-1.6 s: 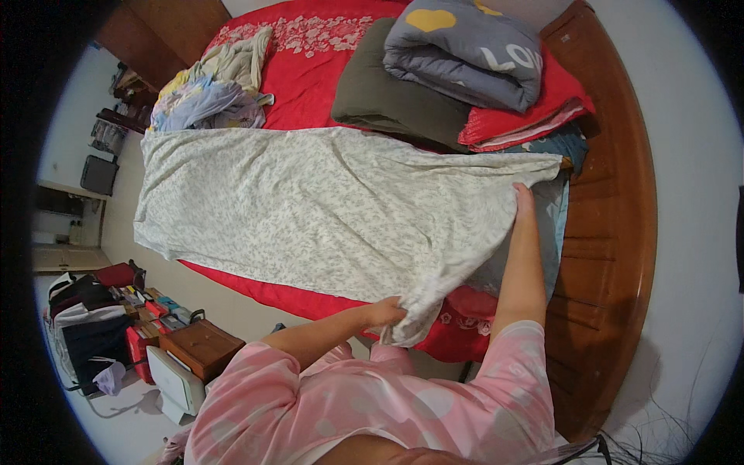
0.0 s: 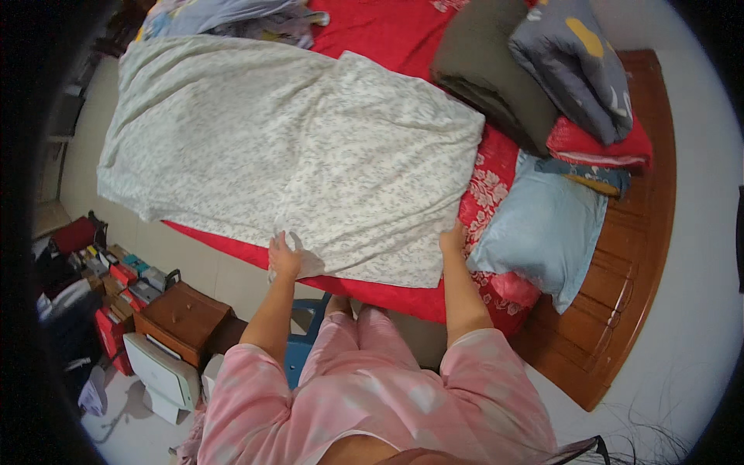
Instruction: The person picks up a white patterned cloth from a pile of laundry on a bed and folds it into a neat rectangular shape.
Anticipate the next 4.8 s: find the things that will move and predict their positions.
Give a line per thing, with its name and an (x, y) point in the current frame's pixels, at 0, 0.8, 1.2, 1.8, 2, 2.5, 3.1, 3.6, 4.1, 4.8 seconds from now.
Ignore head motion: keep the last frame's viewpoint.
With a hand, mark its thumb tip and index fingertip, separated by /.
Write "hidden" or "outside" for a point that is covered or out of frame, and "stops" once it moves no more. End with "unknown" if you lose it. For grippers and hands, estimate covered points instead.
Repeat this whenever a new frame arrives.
white floral patterned cloth: (291, 163) (327, 164) (350, 159) (375, 156) (371, 149) (334, 159) (262, 140) stops
left hand: (296, 250)/(280, 232) (334, 214)/(329, 200) (437, 133)/(438, 122) (470, 120)/(468, 114) (466, 144)/(476, 124) (324, 212)/(312, 192) (247, 241)/(230, 226) (183, 215)/(172, 206) (170, 227)/(162, 221) (124, 212)/(125, 215)
right hand: (435, 229)/(452, 217) (434, 258)/(443, 258) (434, 231)/(438, 231) (431, 230)/(431, 237) (429, 230)/(431, 237) (434, 222)/(442, 229) (423, 238)/(440, 225) (326, 212)/(344, 192) (276, 171)/(289, 151) (163, 168)/(168, 157)

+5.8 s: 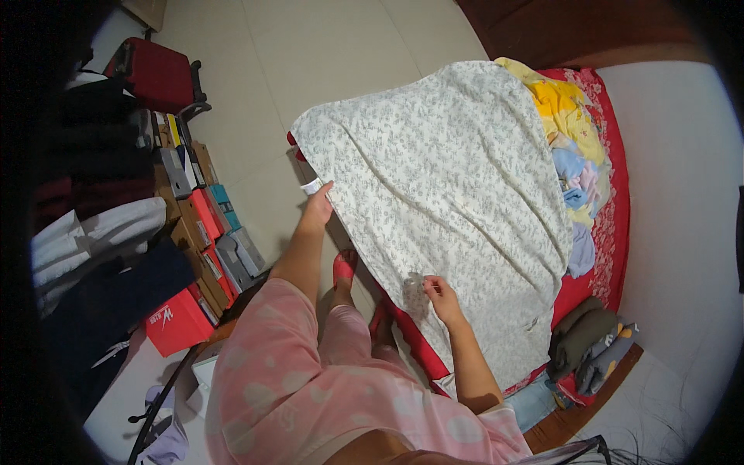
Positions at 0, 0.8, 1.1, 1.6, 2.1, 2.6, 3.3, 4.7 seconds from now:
white floral patterned cloth: (448, 198) (484, 226) (483, 218) (476, 230) (477, 251) (472, 275) (461, 279) (457, 282)
left hand: (330, 181)/(333, 176) (421, 242)/(427, 231) (438, 211)/(433, 181) (451, 264)/(461, 246) (452, 156)/(460, 124) (595, 225)/(612, 206) (551, 331)/(565, 325) (412, 292)/(407, 281)
right hand: (427, 286)/(427, 281) (444, 193)/(460, 176) (440, 221)/(440, 208) (457, 223)/(457, 212) (453, 288)/(461, 261) (464, 336)/(472, 318) (453, 381)/(457, 372) (425, 346)/(432, 338)

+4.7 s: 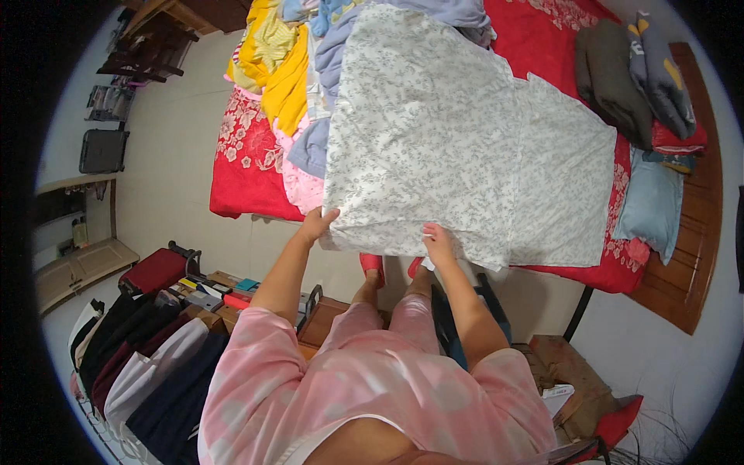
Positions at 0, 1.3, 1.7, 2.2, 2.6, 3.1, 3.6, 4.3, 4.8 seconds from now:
white floral patterned cloth: (453, 157) (477, 178) (477, 177) (490, 177) (503, 173) (547, 185) (580, 185) (551, 170) (540, 176)
left hand: (339, 213)/(336, 208) (365, 196)/(371, 197) (377, 210)/(378, 213) (389, 214)/(390, 193) (395, 158)/(393, 147) (433, 51)/(441, 50) (585, 79)/(586, 83) (520, 162)/(508, 150) (474, 216)/(461, 210)
right hand: (430, 240)/(430, 228) (387, 280)/(392, 270) (377, 254)/(392, 226) (384, 254)/(405, 226) (431, 254)/(428, 234) (518, 274)/(516, 255) (580, 264)/(578, 252) (584, 251)/(589, 245) (582, 246)/(594, 244)

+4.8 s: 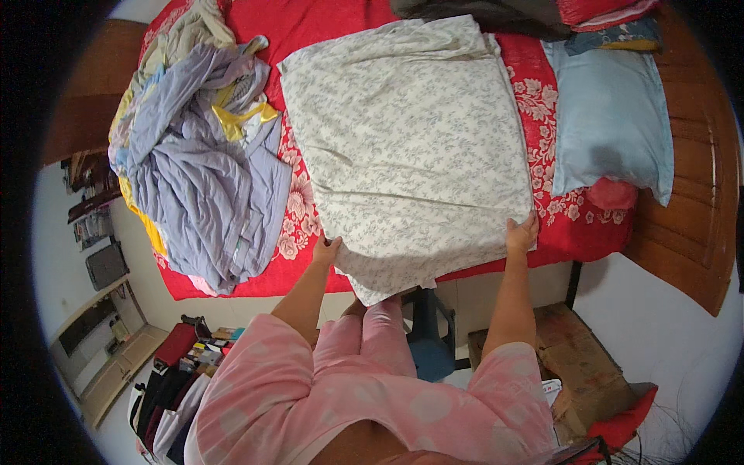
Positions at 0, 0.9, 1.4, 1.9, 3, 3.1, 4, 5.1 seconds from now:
white floral patterned cloth: (407, 157) (400, 170) (404, 174) (408, 173) (377, 220) (361, 246) (360, 204) (384, 181)
left hand: (341, 240)/(331, 236) (347, 286)/(343, 285) (351, 296)/(347, 294) (359, 274)/(362, 267) (271, 278)/(280, 267) (254, 286)/(264, 275) (247, 190)/(256, 181) (299, 201)/(289, 198)
right hand: (511, 221)/(532, 212) (377, 261)/(378, 255) (381, 268)/(382, 263) (507, 223)/(526, 216) (502, 283)/(511, 262) (495, 304)/(504, 281) (503, 205)/(503, 193) (474, 206)/(484, 208)

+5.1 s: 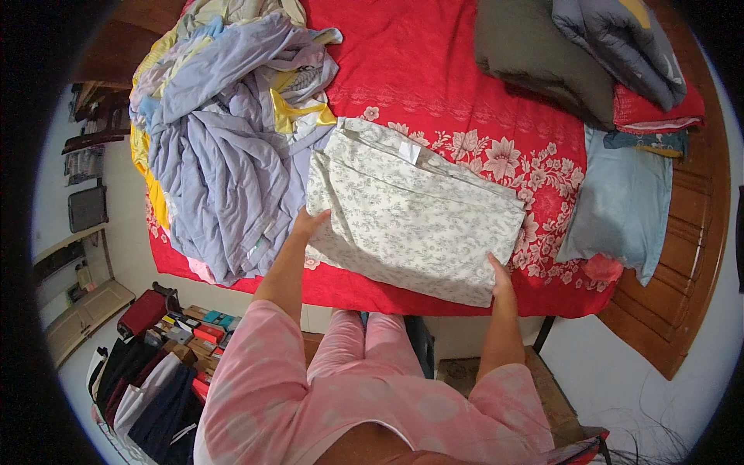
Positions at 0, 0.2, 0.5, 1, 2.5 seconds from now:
white floral patterned cloth: (413, 215) (407, 218) (411, 218) (412, 189) outside
left hand: (326, 213)/(312, 207) (328, 213)/(322, 207) (349, 222)/(341, 200) (323, 162)/(319, 153) (252, 210)/(246, 193)
right hand: (488, 255)/(493, 256) (482, 261)/(482, 258) (471, 264)/(479, 255) (468, 250)/(476, 242) (309, 163)/(323, 145)

